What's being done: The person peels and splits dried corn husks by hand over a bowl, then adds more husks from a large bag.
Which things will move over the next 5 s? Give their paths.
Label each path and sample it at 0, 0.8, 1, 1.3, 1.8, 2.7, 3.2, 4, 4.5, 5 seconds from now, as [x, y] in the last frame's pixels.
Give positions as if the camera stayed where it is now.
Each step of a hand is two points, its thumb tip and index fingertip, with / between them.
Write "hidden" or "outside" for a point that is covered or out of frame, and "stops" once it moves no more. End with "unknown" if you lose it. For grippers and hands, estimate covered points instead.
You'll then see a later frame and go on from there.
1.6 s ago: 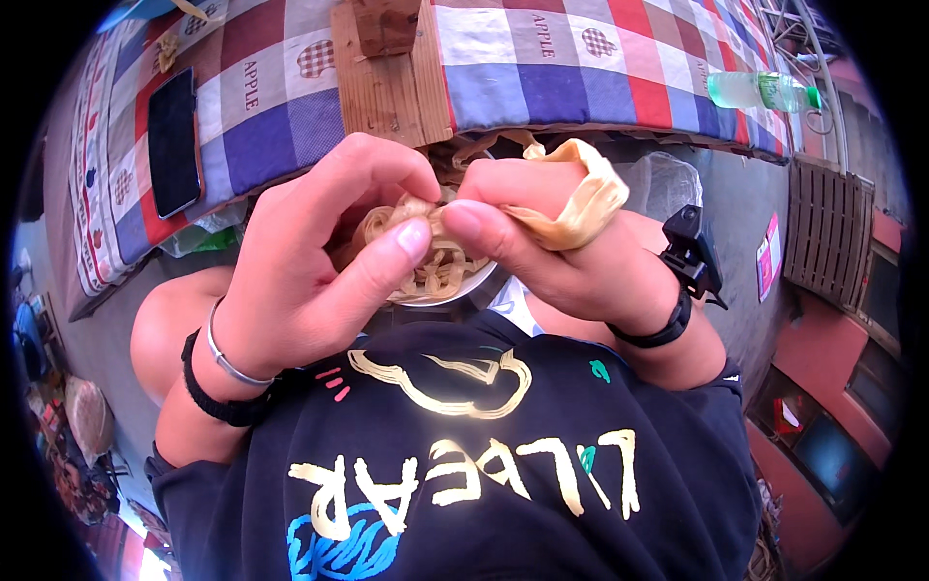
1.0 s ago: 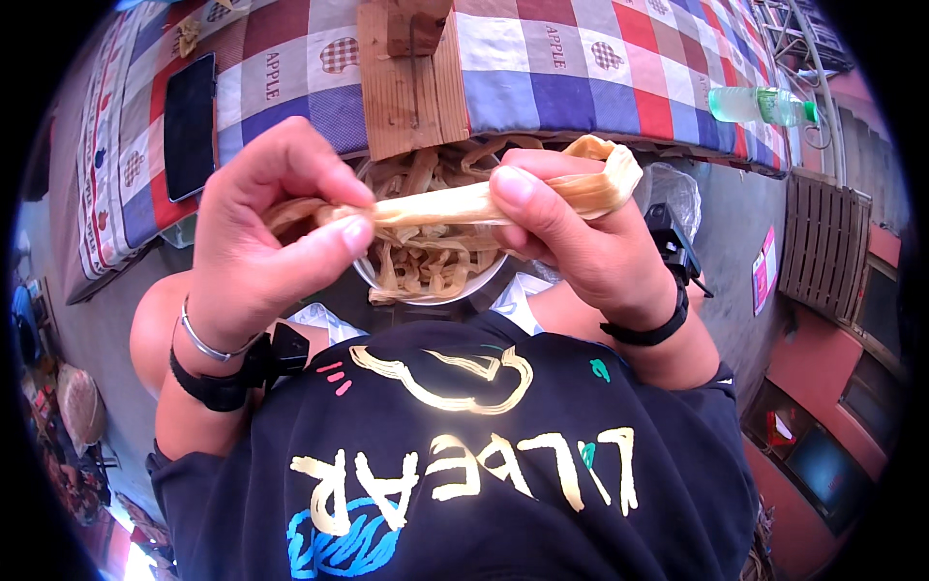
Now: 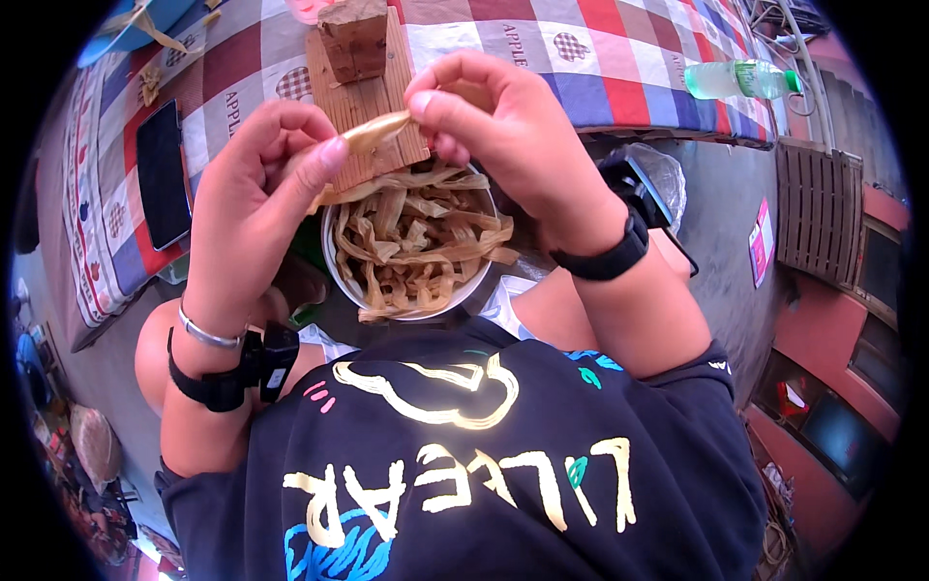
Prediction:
long pale yellow husk strip: [374, 134] [416, 128] [428, 163] [423, 283] [480, 166] [488, 211] [416, 219] [500, 228] [362, 196] [360, 265]
left hand: [349, 158]/[338, 149] [380, 143]/[381, 66] [393, 158]/[394, 74] [443, 198]/[460, 141] [390, 197]/[385, 200] [397, 241]/[382, 188] [324, 231]/[322, 256] [370, 276]/[381, 224] [284, 233]/[268, 195] [374, 291]/[380, 237]
right hand: [427, 111]/[423, 112] [405, 160]/[362, 123] outside [430, 325]/[442, 303] [403, 200]/[398, 240] [421, 214]/[445, 158] [434, 247]/[452, 224] [428, 227]/[479, 276] [442, 187]/[477, 251] [407, 257]/[432, 314]

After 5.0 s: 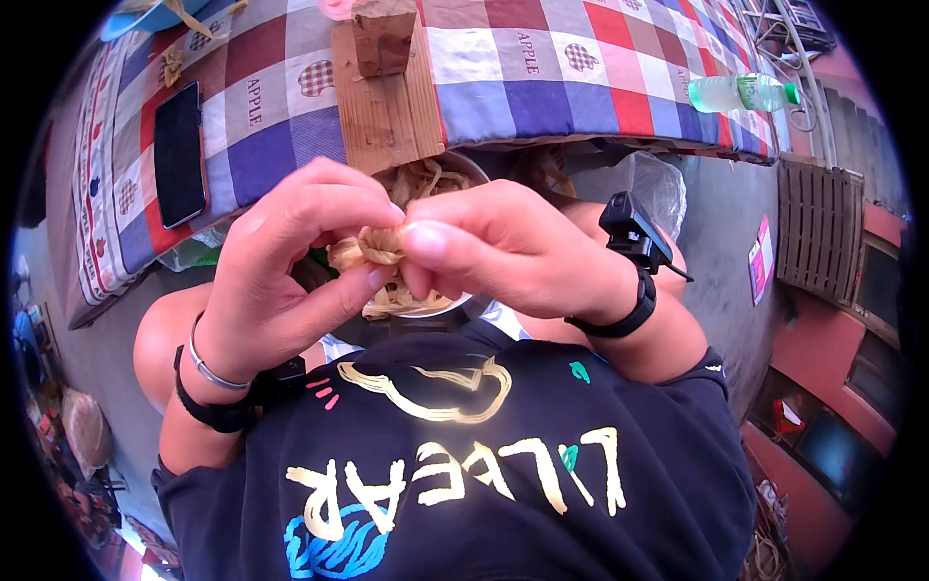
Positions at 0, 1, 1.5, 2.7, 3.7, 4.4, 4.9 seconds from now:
long pale yellow husk strip: [374, 247] [385, 102] [447, 116] [479, 203] [437, 213] [520, 223] [425, 205]
left hand: [385, 276]/[396, 221] [359, 104]/[352, 95] [416, 146]/[416, 62] [405, 233]/[368, 215] [337, 219]/[339, 240] [402, 263]/[412, 228] [351, 251]/[334, 234]
right hand: [423, 239]/[440, 301] [427, 97]/[434, 86] [435, 160]/[398, 103] [439, 237]/[428, 200] [461, 225]/[476, 211] [451, 222]/[448, 233] [629, 99]/[616, 186]

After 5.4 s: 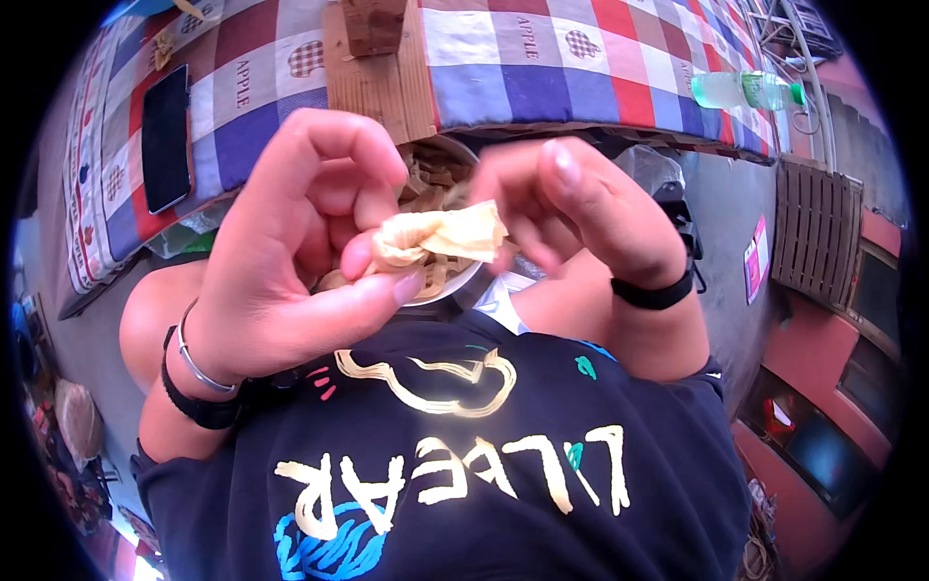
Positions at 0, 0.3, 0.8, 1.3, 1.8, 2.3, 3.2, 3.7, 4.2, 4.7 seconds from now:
long pale yellow husk strip: [428, 235] [394, 149] [377, 93] [409, 111] [446, 105] [439, 255] [518, 214] [483, 234] [458, 225] [406, 217]
left hand: [414, 291]/[403, 181] [392, 186]/[375, 150] [361, 99]/[349, 85] [388, 152]/[391, 66] [413, 141]/[388, 38] [481, 236]/[501, 159] [378, 228]/[341, 187] [373, 203]/[356, 157] [390, 217]/[376, 186] [314, 246]/[316, 204]
right hand: [520, 196]/[516, 256] [443, 145]/[438, 122] [425, 83]/[435, 74] [398, 188]/[387, 108] [513, 66]/[408, 37] [406, 374]/[397, 353] [422, 266]/[432, 210] [401, 249]/[419, 215] [419, 226]/[439, 191] [417, 239]/[472, 238]

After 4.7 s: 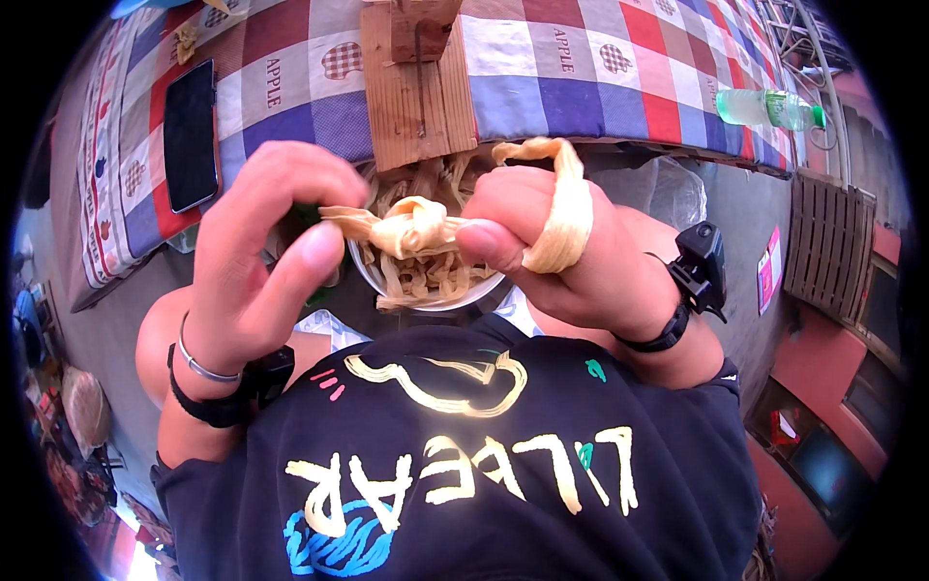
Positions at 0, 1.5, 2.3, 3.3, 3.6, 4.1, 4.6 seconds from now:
long pale yellow husk strip: [457, 229] [407, 166] [388, 93] [403, 142] [465, 151] [444, 309] [597, 163]
left hand: [364, 255]/[364, 211] [415, 194]/[393, 170] [382, 109]/[383, 99] [374, 177]/[384, 138] [433, 175]/[410, 73] [470, 250]/[497, 150] [477, 211]/[476, 214]
right hand: [468, 252]/[517, 252] [444, 165]/[446, 137] [520, 124]/[543, 95] [535, 421]/[525, 384] [454, 202]/[431, 126] [474, 346]/[472, 315] [527, 177]/[479, 170]

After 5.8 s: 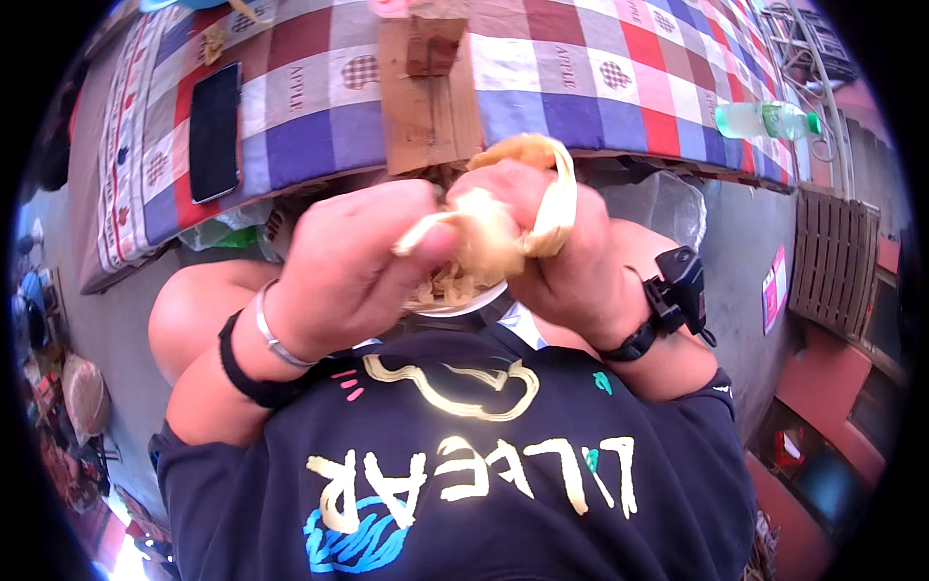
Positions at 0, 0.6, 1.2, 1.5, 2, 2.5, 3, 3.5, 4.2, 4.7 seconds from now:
long pale yellow husk strip: [501, 232] [524, 204] [448, 228] [382, 253] [416, 120] [393, 92] [494, 106] [442, 356] [533, 182] [519, 200]
left hand: [456, 240]/[436, 242] [405, 250]/[433, 206] [376, 257]/[370, 238] [340, 244]/[314, 144] [392, 147]/[382, 139] [374, 104]/[385, 98] [400, 91]/outside [507, 272]/[511, 235] [430, 198]/[398, 197] [440, 230]/[431, 200]
right hand: [493, 220]/[491, 206] [471, 243]/[496, 287] [509, 205]/[527, 284] [438, 252]/[492, 318] [469, 118]/[465, 109] [497, 121]/[513, 114] [476, 143]/[427, 112] [434, 379]/[453, 362] [494, 188]/[462, 177] [454, 214]/[476, 183]

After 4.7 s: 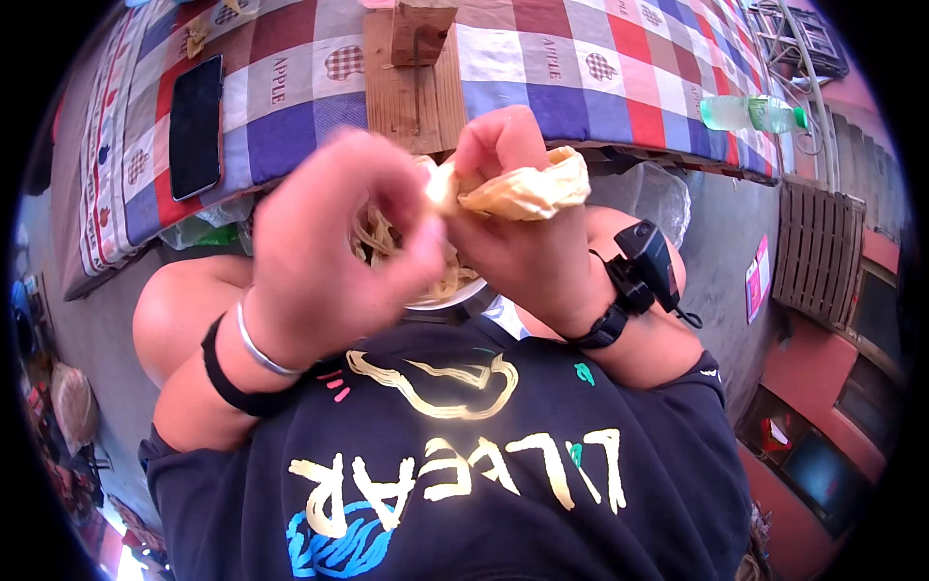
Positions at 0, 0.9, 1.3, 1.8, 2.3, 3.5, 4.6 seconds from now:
long pale yellow husk strip: [508, 192] [459, 189] [545, 224] [436, 247] [359, 281] [410, 92] [494, 163]
left hand: [428, 223]/[419, 192] [376, 224]/[379, 170] [376, 233]/[416, 195] [394, 284]/[403, 234] [277, 241]/[251, 136] [395, 101]/[383, 91] [420, 136]/[428, 69]
right hand: [442, 207]/[465, 175] [502, 190]/[522, 221] [461, 251]/[482, 275] [465, 250]/[494, 287] [445, 318]/[502, 339] [454, 96]/[462, 87] [684, 33]/[610, 21]

